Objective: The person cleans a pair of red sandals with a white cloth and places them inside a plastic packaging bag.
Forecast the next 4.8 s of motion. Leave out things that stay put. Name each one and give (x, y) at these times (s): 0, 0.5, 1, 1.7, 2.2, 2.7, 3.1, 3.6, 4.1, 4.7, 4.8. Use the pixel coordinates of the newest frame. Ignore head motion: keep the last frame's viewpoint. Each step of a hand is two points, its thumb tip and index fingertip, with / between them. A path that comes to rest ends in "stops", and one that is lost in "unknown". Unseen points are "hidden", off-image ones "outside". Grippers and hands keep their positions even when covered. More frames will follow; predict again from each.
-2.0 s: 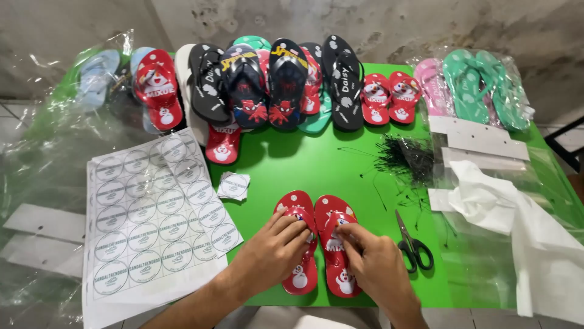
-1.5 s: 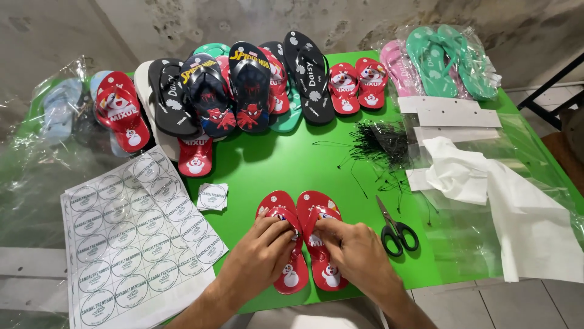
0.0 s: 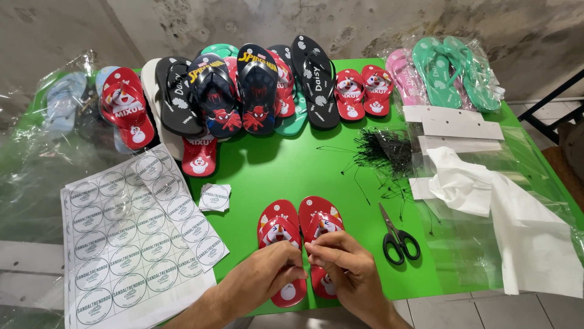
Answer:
left hand: (304, 270)/(294, 271) (300, 268)/(303, 267) (296, 250)/(299, 249) (305, 256)/(308, 253) (302, 256)/(304, 254) (303, 257)/(304, 255) (304, 258)/(305, 255) (302, 256)/(304, 253) (307, 253)/(304, 257) stops
right hand: (321, 257)/(306, 247) (319, 260)/(319, 253) (302, 273)/(308, 268) (316, 257)/(317, 258) (312, 261)/(317, 255) (314, 259)/(315, 254) stops

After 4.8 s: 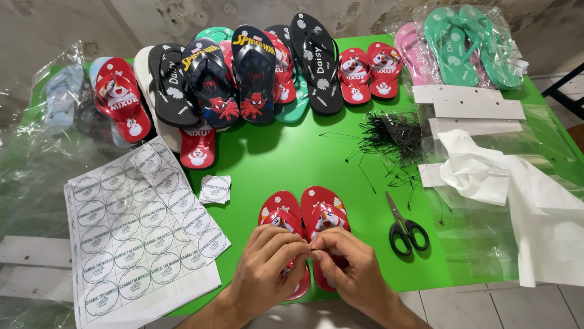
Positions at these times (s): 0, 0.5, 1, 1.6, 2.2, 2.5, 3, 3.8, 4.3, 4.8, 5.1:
white tissue cloth: (474, 168) (474, 168) (474, 168) (474, 168) (474, 168) (473, 170) (396, 240) (348, 271) (339, 241) (325, 228) (326, 231)
left hand: (308, 250)/(306, 251) (306, 250)/(303, 252) (302, 250)/(302, 255) (303, 253)/(303, 253) (292, 256)/(294, 256) (291, 258)/(296, 254) (303, 269)/(306, 256) (309, 277)/(310, 241) (305, 275)/(296, 213) (290, 250)/(266, 198) (278, 248)/(270, 233)
right hand: (318, 251)/(314, 250) (317, 252)/(313, 250) (315, 252)/(312, 248) (313, 253)/(313, 250) (483, 206)/(499, 191) (484, 198)/(479, 180) (446, 264)/(440, 250) (395, 262)/(395, 245) (386, 232)/(392, 216) (392, 231)/(409, 219) (387, 231)/(399, 213)

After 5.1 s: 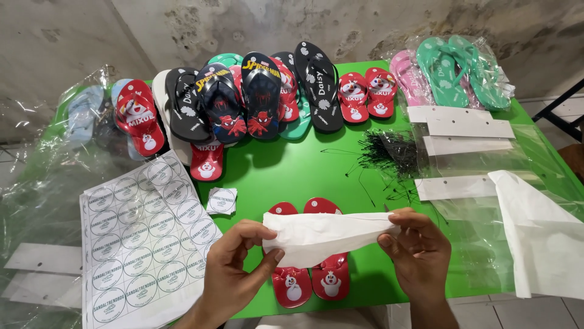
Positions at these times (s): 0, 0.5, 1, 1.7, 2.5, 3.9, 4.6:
white tissue cloth: (324, 236) (321, 239) (319, 263) (341, 279) (312, 235) (331, 227) (322, 247)
left hand: (279, 252)/(272, 238) (269, 247)/(270, 239) (257, 237)/(254, 241) (306, 276)/(308, 240) (293, 245)/(292, 244) (299, 247)/(298, 243) (295, 252)/(301, 228)
right hand: (382, 239)/(393, 221) (368, 240)/(374, 233) (365, 239)/(369, 230) (352, 243)/(346, 218) (343, 246)/(356, 209) (351, 237)/(353, 233) (344, 239)/(345, 226)

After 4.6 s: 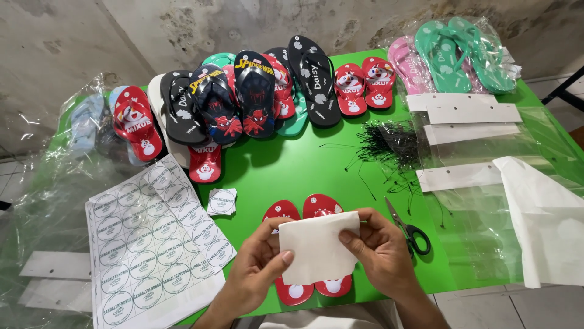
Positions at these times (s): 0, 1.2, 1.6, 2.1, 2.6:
white tissue cloth: (318, 247) (313, 247) (311, 278) (312, 293) (312, 293)
left hand: (291, 252)/(297, 228) (287, 243)/(290, 230) (298, 264)/(307, 243) (305, 276)/(311, 246) (305, 268)/(302, 253)
right hand: (342, 236)/(344, 223) (337, 241)/(337, 219) (326, 266)/(313, 255) (320, 277)/(304, 270) (326, 276)/(321, 277)

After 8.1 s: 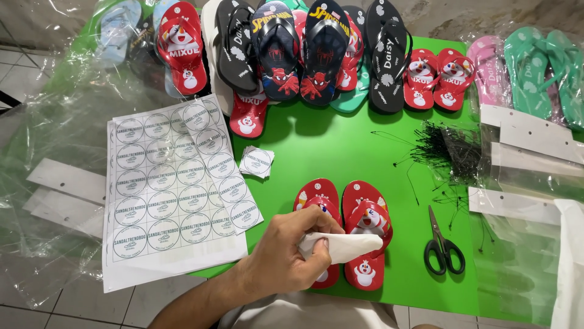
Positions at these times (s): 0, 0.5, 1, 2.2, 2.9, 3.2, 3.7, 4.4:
white tissue cloth: (339, 247) (339, 247) (342, 248) (353, 243) (355, 231) (357, 233) (357, 250) (352, 236)
left hand: (320, 244)/(332, 236) (320, 245)/(334, 235) (323, 246)/(336, 237) (321, 245)/(326, 240) (330, 231)/(327, 230) (329, 231)/(326, 230) (318, 230)/(334, 236) (327, 232)/(329, 214)

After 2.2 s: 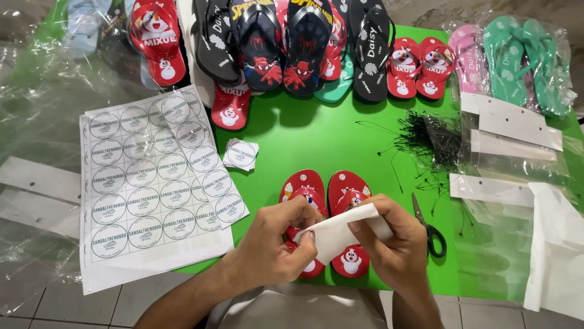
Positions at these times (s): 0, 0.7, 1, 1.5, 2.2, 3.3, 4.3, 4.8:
white tissue cloth: (339, 232) (342, 220) (344, 222) (344, 239) (339, 225) (340, 211) (340, 202) (343, 222)
left hand: (308, 235)/(313, 231) (317, 221)/(314, 220) (316, 221)/(313, 220) (305, 221)/(321, 226) (314, 223)/(315, 204) (324, 224)/(321, 222) (322, 222)/(326, 216) (326, 224)/(326, 219)
right hand: (352, 221)/(352, 218) (347, 233)/(356, 213) (351, 234)/(357, 208) (380, 241)/(355, 233) (351, 228)/(363, 198) (347, 221)/(374, 224) (343, 222)/(352, 210) (341, 232)/(355, 211)

